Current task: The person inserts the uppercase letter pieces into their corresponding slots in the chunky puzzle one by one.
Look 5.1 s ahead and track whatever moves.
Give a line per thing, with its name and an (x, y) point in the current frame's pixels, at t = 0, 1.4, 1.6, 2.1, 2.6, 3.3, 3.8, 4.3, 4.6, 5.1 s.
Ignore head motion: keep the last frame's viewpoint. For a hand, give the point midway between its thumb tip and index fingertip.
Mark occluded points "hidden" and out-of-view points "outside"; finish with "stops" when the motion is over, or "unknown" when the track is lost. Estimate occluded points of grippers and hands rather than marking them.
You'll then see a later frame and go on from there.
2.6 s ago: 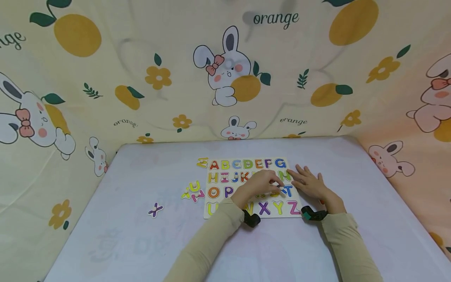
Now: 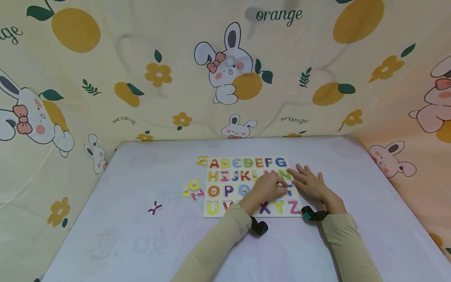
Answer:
yellow letter U piece: (195, 185) (195, 185) (195, 185) (195, 185) (195, 185) (198, 184) (206, 198) (213, 207) stops
left hand: (292, 188) (219, 176) (208, 177) (197, 183) (197, 185) (201, 184) (210, 197) (215, 206) stops

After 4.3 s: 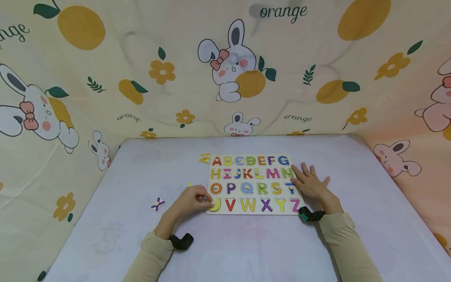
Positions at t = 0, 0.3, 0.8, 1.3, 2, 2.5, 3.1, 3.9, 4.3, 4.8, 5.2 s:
red letter V piece: hidden hidden hidden hidden hidden (324, 197) (324, 197) (325, 195) (325, 197) (322, 193) (306, 189)
left hand: (217, 204) (218, 205) (217, 205) (203, 193) (189, 182) (189, 188) (215, 186) (230, 187) stops

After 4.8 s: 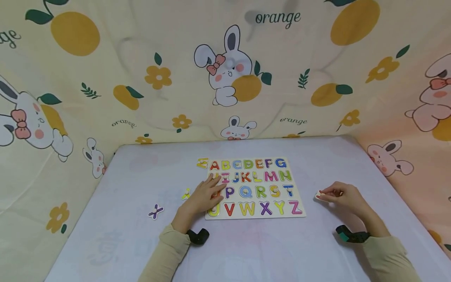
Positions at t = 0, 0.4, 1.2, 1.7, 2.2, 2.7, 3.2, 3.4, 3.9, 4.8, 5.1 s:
red letter V piece: (319, 194) (304, 191) (264, 197) (238, 207) (229, 210) stops
left hand: (229, 191) (229, 191) (229, 190) (229, 190) (229, 190) (229, 189) (229, 190) (229, 189) (227, 188) (197, 175) (201, 167)
right hand: (325, 195) (310, 190) (270, 195) (243, 205) (231, 209) (231, 209) (232, 207) (232, 208) (251, 192) (295, 172) (295, 173)

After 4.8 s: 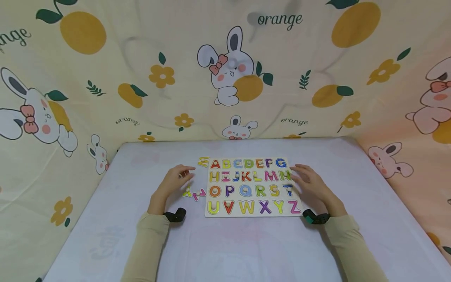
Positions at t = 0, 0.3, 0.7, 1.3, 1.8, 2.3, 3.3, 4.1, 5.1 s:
orange-yellow letter W piece: (203, 162) (203, 162) (203, 162) (205, 162) (202, 161) (206, 161) (224, 185) (248, 206) (249, 206)
left hand: (199, 173) (202, 166) (205, 161) (207, 161) (204, 160) (207, 162) (226, 187) (249, 204) (252, 208)

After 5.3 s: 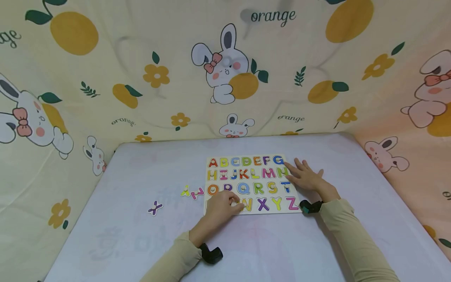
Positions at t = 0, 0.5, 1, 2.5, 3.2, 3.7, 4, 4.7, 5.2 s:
purple letter X piece: (154, 208) (154, 208) (154, 208) (165, 196) (192, 185) (211, 182) (223, 185) (249, 198) (261, 203)
left hand: (245, 204) (205, 190) (173, 191) (170, 197) (197, 185) (216, 183) (227, 187) (254, 197) (263, 200)

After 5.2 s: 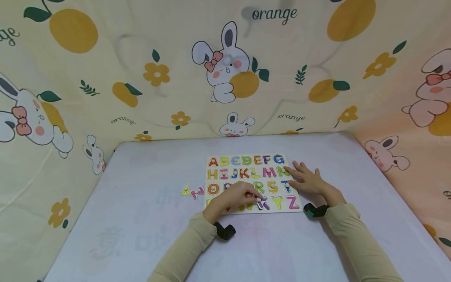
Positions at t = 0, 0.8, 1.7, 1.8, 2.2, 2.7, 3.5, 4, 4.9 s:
left hand: (264, 200) (264, 201) (268, 202) (268, 202) (263, 199) (230, 188) (193, 187) (190, 188) (189, 187)

